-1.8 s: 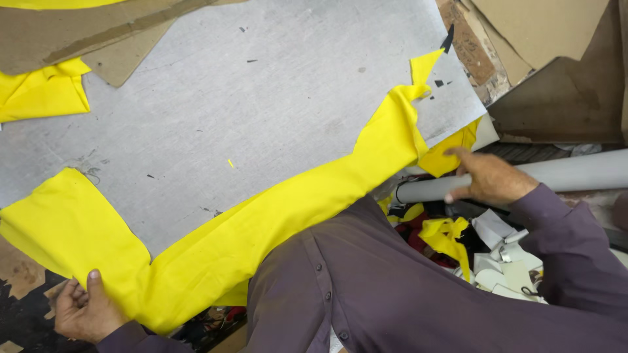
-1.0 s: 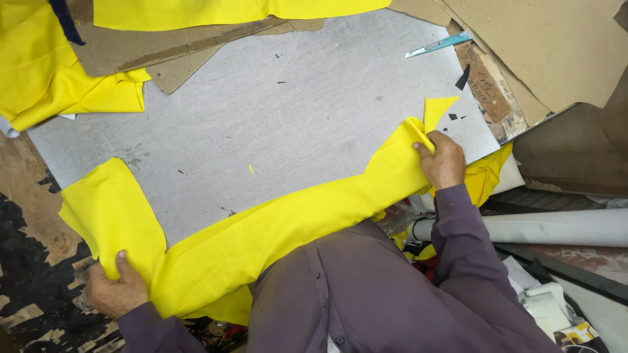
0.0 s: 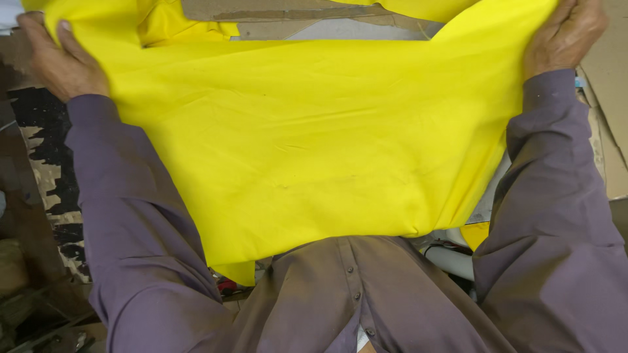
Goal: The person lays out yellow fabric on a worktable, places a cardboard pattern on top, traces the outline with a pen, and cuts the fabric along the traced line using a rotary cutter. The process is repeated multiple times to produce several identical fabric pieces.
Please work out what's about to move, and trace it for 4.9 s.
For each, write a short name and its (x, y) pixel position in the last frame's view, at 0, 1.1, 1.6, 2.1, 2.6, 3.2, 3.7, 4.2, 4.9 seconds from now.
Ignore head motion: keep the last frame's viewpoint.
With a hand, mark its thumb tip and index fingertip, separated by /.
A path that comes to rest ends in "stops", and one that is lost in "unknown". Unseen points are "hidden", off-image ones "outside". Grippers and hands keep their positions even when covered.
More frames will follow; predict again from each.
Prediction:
large yellow fabric sheet: (309, 137) (315, 141) (329, 146) (335, 145) (345, 144) (348, 154) stops
left hand: (55, 4)/outside (153, 193)/(140, 191) (164, 203)/(161, 205) (162, 206)/(162, 207) (263, 185)/(239, 162) (284, 174)/(275, 121) (233, 111)/(187, 81) (237, 113)/(181, 75) (190, 89)/(125, 66)

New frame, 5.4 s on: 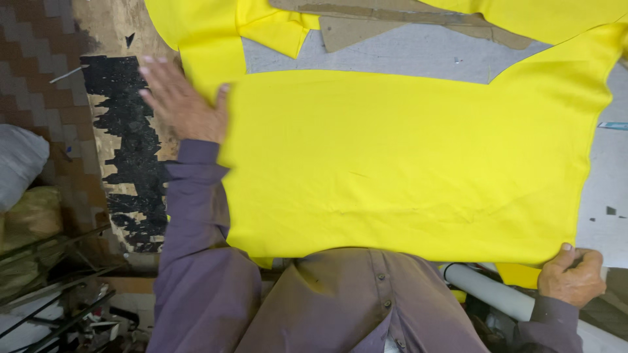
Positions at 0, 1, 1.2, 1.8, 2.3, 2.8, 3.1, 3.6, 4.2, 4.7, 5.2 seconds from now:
large yellow fabric sheet: (392, 165) (389, 161) (389, 161) (389, 162) (389, 161) (389, 162) (390, 163) (388, 163) (389, 164) (354, 170) (354, 170)
cardboard sleeve pattern: (412, 12) (412, 12) (412, 12) (412, 12) (412, 12) (412, 12) (412, 12) (412, 12) (412, 12) (412, 12) outside
left hand: (252, 97)/(196, 64) (314, 158)/(308, 134) (312, 155)/(303, 138) (307, 124)/(307, 123) (261, 94)/(249, 92) (265, 88)/(261, 76) (265, 74)/(259, 67) (259, 80)/(257, 66) (263, 117)/(229, 65) (267, 102)/(213, 66) (275, 121)/(229, 100)
right hand: (568, 256)/(568, 263) (567, 253)/(567, 260) (568, 253)/(567, 261) (568, 253)/(566, 260) (570, 252)/(566, 260) (569, 252)/(564, 260) (569, 252)/(564, 262) (569, 252)/(565, 264) (567, 252)/(565, 260) (534, 168)/(549, 165) (395, 20)/outside

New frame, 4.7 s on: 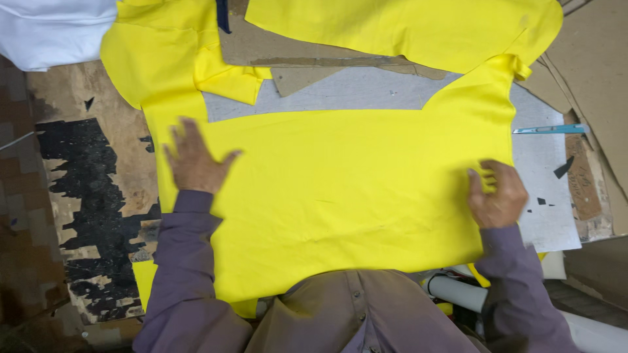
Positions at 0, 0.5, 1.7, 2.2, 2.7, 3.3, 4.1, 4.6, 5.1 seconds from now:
cardboard sleeve pattern: (329, 55) (313, 52) hidden hidden (309, 122) (319, 173) (316, 173) (311, 172) (308, 175)
yellow sleeve-shaped fabric piece: (412, 27) (412, 27) (412, 27) (412, 27) (412, 27) (412, 27) (374, 62) (359, 76) (359, 76)
left hand: (231, 146)/(174, 118) (241, 162)/(193, 148) (239, 160)/(196, 144) (243, 162)/(203, 141) (234, 201)/(222, 185) (212, 225)/(221, 221) (227, 229)/(215, 207) (179, 214)/(159, 196) (171, 207)/(157, 192)
right hand: (473, 172)/(484, 168) (335, 65)/(325, 32) unknown

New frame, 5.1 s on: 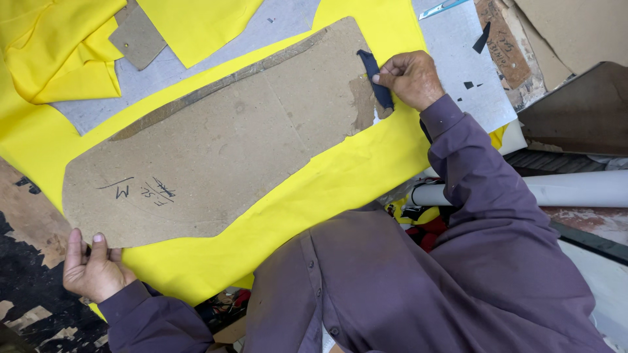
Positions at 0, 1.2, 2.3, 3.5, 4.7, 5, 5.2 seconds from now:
cardboard sleeve pattern: (231, 147) (275, 113) (264, 118) (266, 121) (260, 113) stops
left hand: (100, 237)/(76, 228) (133, 191)/(119, 186) (123, 191)/(113, 184) (120, 179)/(107, 174) (212, 223)/(152, 224) (214, 225)/(155, 226) (213, 231)/(159, 230)
right hand: (376, 78)/(381, 77) (425, 60)/(423, 58) (413, 57)/(417, 57) (406, 47)/(412, 50) unknown

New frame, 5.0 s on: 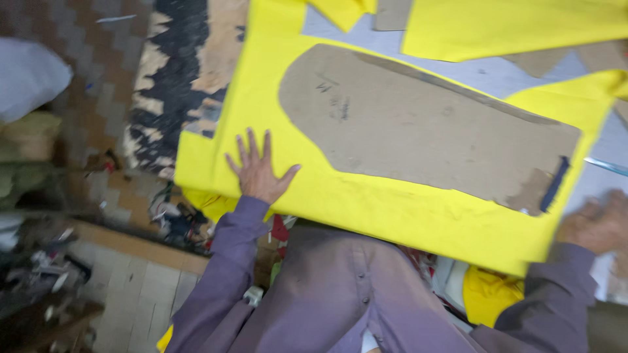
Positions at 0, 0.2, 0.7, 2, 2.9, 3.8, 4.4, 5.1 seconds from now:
blue utility cutter: (608, 167) (608, 167) outside (340, 47) (404, 70) (548, 129) (561, 118) (377, 13)
left hand: (298, 169)/(266, 132) (294, 172)/(265, 137) (293, 172)/(263, 137) (346, 92)/(326, 64) (342, 95)/(319, 62) (328, 97)/(308, 66) (336, 92)/(314, 60) (337, 104)/(320, 78)
right hand: (576, 188)/(625, 178) (576, 193)/(626, 176) (609, 176)/(608, 163) (348, 59)/(342, 46) (415, 83)/(407, 75) (559, 135)/(549, 127) (560, 129)/(565, 116) (367, 24)/(373, 9)

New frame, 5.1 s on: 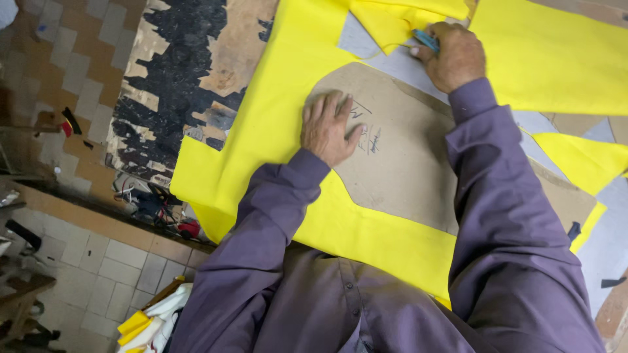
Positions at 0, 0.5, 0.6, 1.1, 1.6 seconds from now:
blue utility cutter: (425, 40) (325, 86) (322, 88) (401, 42) (388, 57)
left hand: (361, 128)/(347, 96) (350, 150)/(336, 124) (350, 152)/(336, 124) (349, 157)/(334, 125) (323, 143)/(302, 105)
right hand: (410, 48)/(420, 33) (336, 88)/(320, 87) (333, 90)/(321, 89) (366, 70)/(349, 68) (397, 65)/(392, 57)

